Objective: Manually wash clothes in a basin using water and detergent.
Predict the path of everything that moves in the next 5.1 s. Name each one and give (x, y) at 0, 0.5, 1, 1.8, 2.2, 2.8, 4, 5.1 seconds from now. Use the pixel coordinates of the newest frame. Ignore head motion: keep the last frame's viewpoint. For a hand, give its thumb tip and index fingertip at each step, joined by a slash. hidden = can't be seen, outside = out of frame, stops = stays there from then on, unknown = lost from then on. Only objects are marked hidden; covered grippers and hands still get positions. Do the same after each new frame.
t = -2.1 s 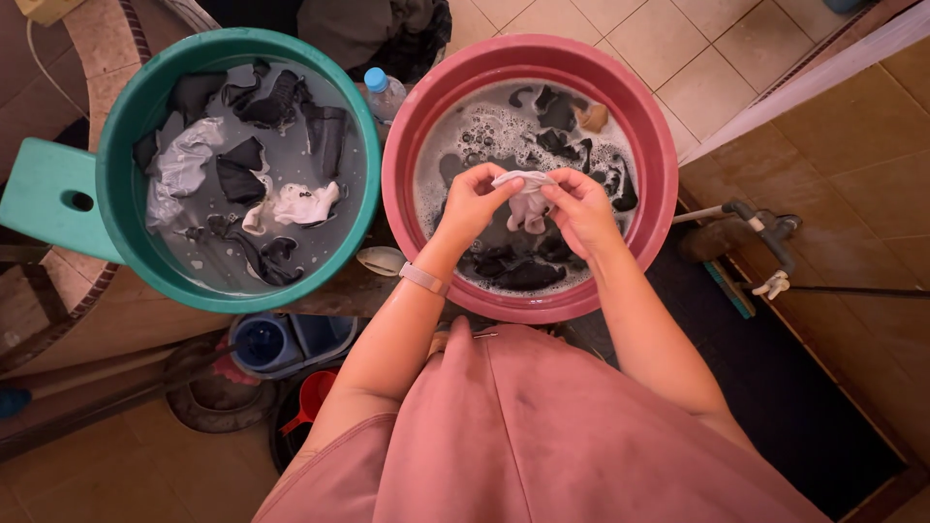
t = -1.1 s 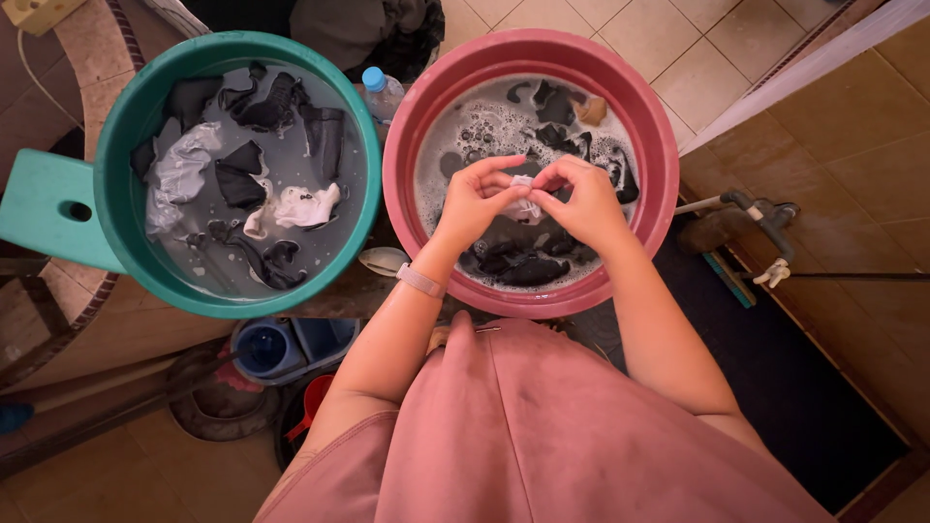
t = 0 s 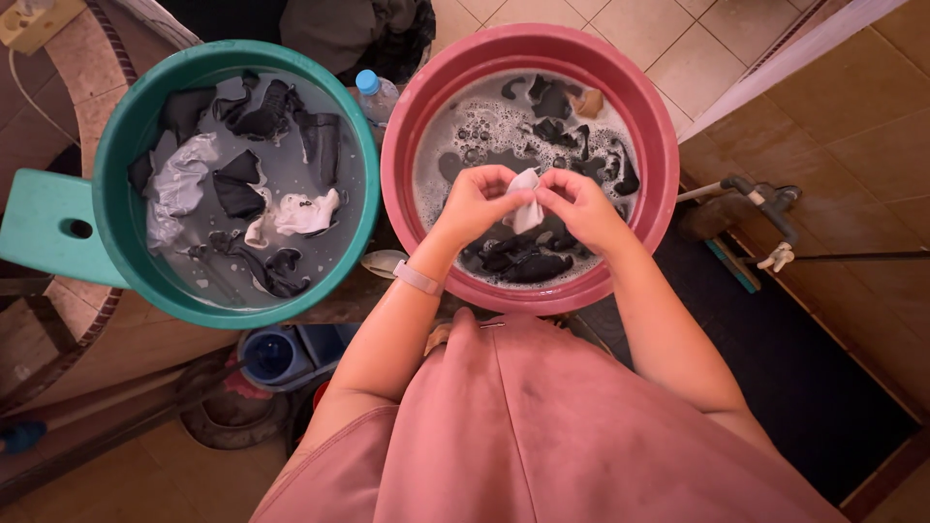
white sock: (526, 200) (539, 189) (526, 182) (517, 196) (507, 185) (509, 202) (504, 228) hidden
left hand: (526, 195)/(525, 188) (528, 179)/(524, 186) (518, 169)/(510, 179) (498, 167)/(503, 172) (493, 173)/(493, 167) (503, 208)/(495, 192) (500, 205)/(499, 218) (520, 181)/(525, 204)
right hand: (537, 194)/(538, 196) (573, 165)/(564, 166) (550, 186)/(555, 180) (552, 178)/(547, 181) (554, 172)/(529, 192) (525, 189)/(523, 190) (516, 203)/(513, 214) (533, 179)/(528, 207)

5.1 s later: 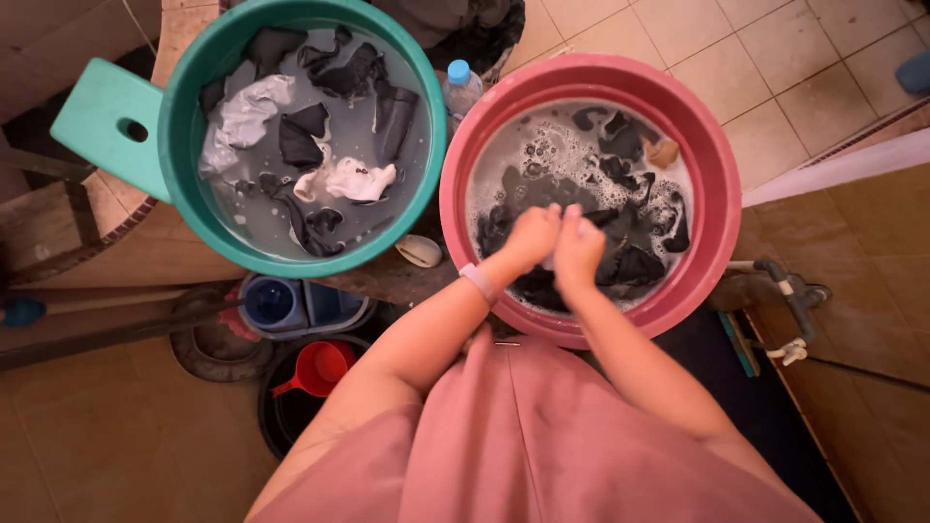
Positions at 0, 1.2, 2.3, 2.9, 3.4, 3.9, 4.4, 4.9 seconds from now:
white sock: hidden hidden hidden hidden (592, 206) (580, 223) (588, 252) (574, 244)
left hand: (560, 205)/(557, 228) (583, 209)/(580, 235) (576, 207)/(583, 236) (589, 207)/(596, 232) (569, 182)/(563, 197) (560, 214)/(546, 210) (538, 249)/(528, 242) (577, 237)/(574, 244)
right hand: (573, 206)/(561, 231) (610, 209)/(592, 229) (605, 196)/(584, 225) (605, 195)/(590, 224) (623, 199)/(633, 197) (622, 222)/(627, 199) (542, 255)/(552, 250) (577, 238)/(583, 234)

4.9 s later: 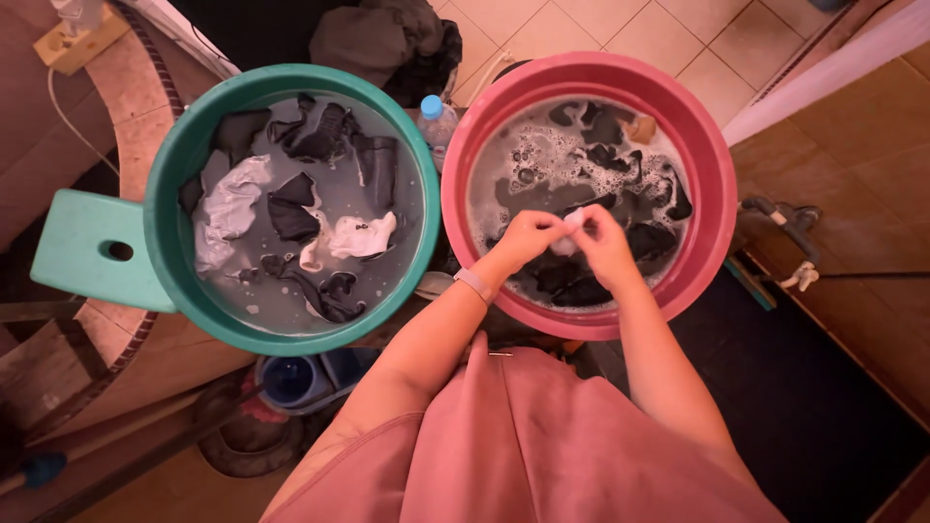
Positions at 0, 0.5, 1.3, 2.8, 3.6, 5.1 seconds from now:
white sock: (568, 232) (555, 237) hidden hidden (545, 200) (552, 206)
left hand: (569, 224)/(568, 232) (554, 234)/(538, 219) (570, 189)/(572, 212) (559, 195)/(567, 217) (551, 181)/(551, 187) (556, 177)/(558, 171)
right hand: (569, 226)/(574, 221) (556, 226)/(567, 227) (578, 184)/(563, 198) (576, 172)/(567, 205) (559, 205)/(567, 202) (593, 175)/(581, 183)

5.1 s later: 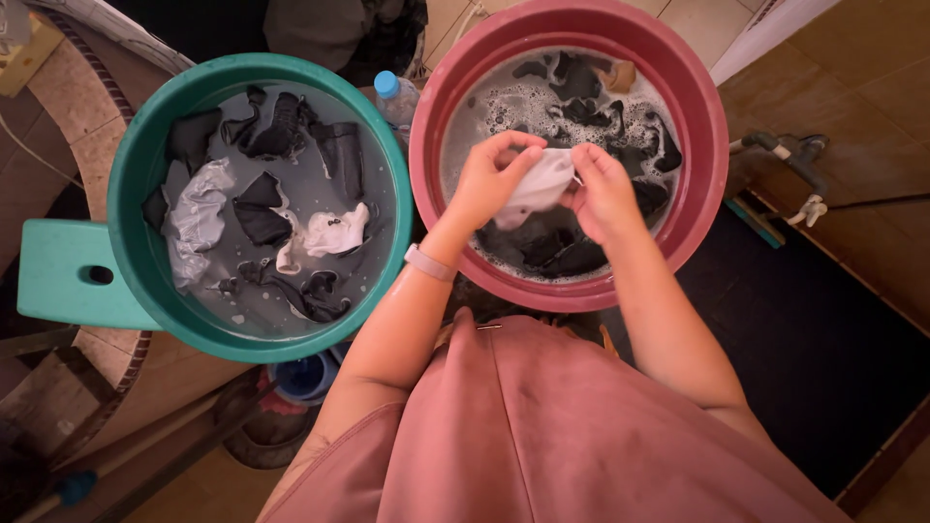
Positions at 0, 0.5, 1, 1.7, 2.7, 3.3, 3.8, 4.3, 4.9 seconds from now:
white sock: (539, 185) (548, 202) (524, 234) (527, 237) (527, 229) (531, 222) (527, 239) (521, 218) (572, 178)
left hand: (538, 154)/(541, 148) (551, 186)/(539, 189) (532, 180)/(536, 193) (542, 171)/(552, 188) (537, 171)/(544, 196) (549, 162)/(558, 188) (544, 177)/(558, 194) (529, 173)/(544, 186) (546, 158)/(555, 183)
right hand: (581, 148)/(569, 157) (578, 157)/(575, 178) (534, 173)/(543, 198) (546, 178)/(545, 204) (553, 165)/(544, 193) (555, 181)/(551, 212) (544, 192)/(553, 225) (528, 195)/(533, 226) (617, 134)/(592, 155)

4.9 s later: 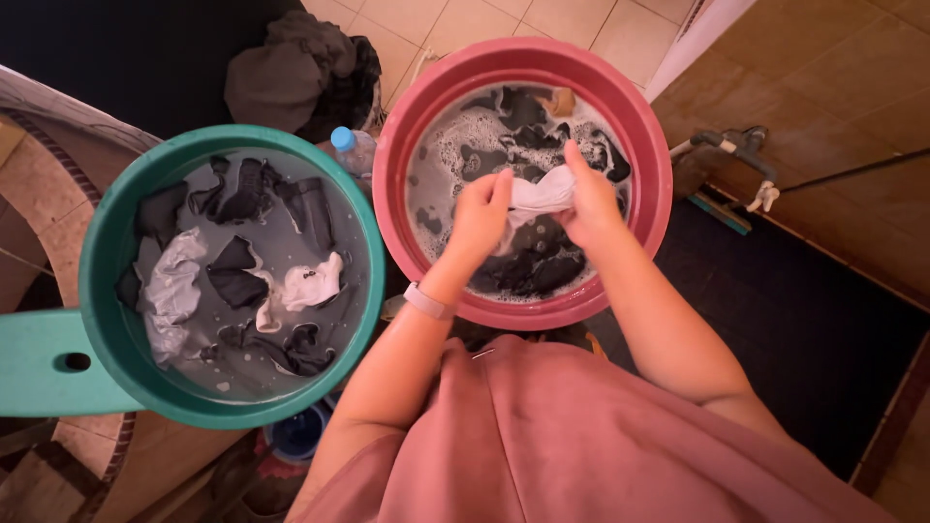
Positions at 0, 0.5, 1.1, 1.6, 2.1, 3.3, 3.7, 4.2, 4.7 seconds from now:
white sock: (541, 192) (546, 170) (557, 179) (578, 181) (587, 179) (529, 199) stops
left hand: (509, 176)/(522, 199) (531, 201)/(520, 199) (551, 201)/(535, 175) (550, 186)/(558, 182) (547, 167)/(552, 178) (921, 146)/(888, 182) outside outside (926, 177)/(905, 151)
right hand: (575, 146)/(555, 168) (592, 147)/(576, 136) (606, 159)/(586, 147) (617, 164)/(598, 154) (628, 160)/(611, 148) outside outside outside outside

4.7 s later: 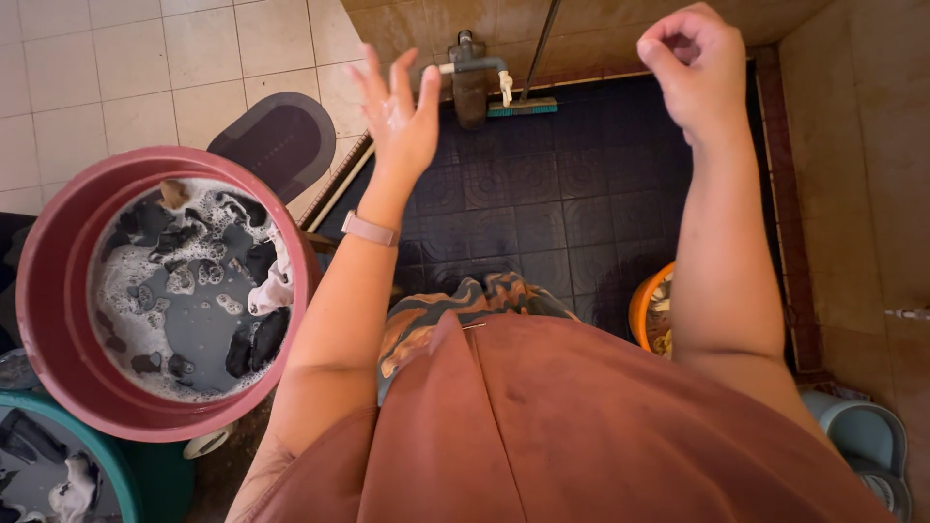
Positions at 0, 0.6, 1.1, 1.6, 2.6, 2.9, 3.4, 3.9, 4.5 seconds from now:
white sock: (270, 291) (270, 291) (270, 291) (270, 291) (344, 244) (393, 222) (323, 251) (289, 251) hidden
left hand: (434, 75)/(422, 60) (491, 70)/(500, 51) (535, 65)/(550, 50) (444, 7)/outside (317, 245)/(299, 237) (339, 297)/(332, 283) (277, 289)/(272, 279) (202, 304)/(213, 297) (259, 282)/(276, 282)
right hand: (642, 43)/(646, 47) (723, 29)/outside outside/(623, 14) outside/(622, 2) (346, 240)/(334, 236) (360, 269)/(349, 253) (287, 280)/(264, 264) (282, 235)/(289, 243) (232, 285)/(251, 287)

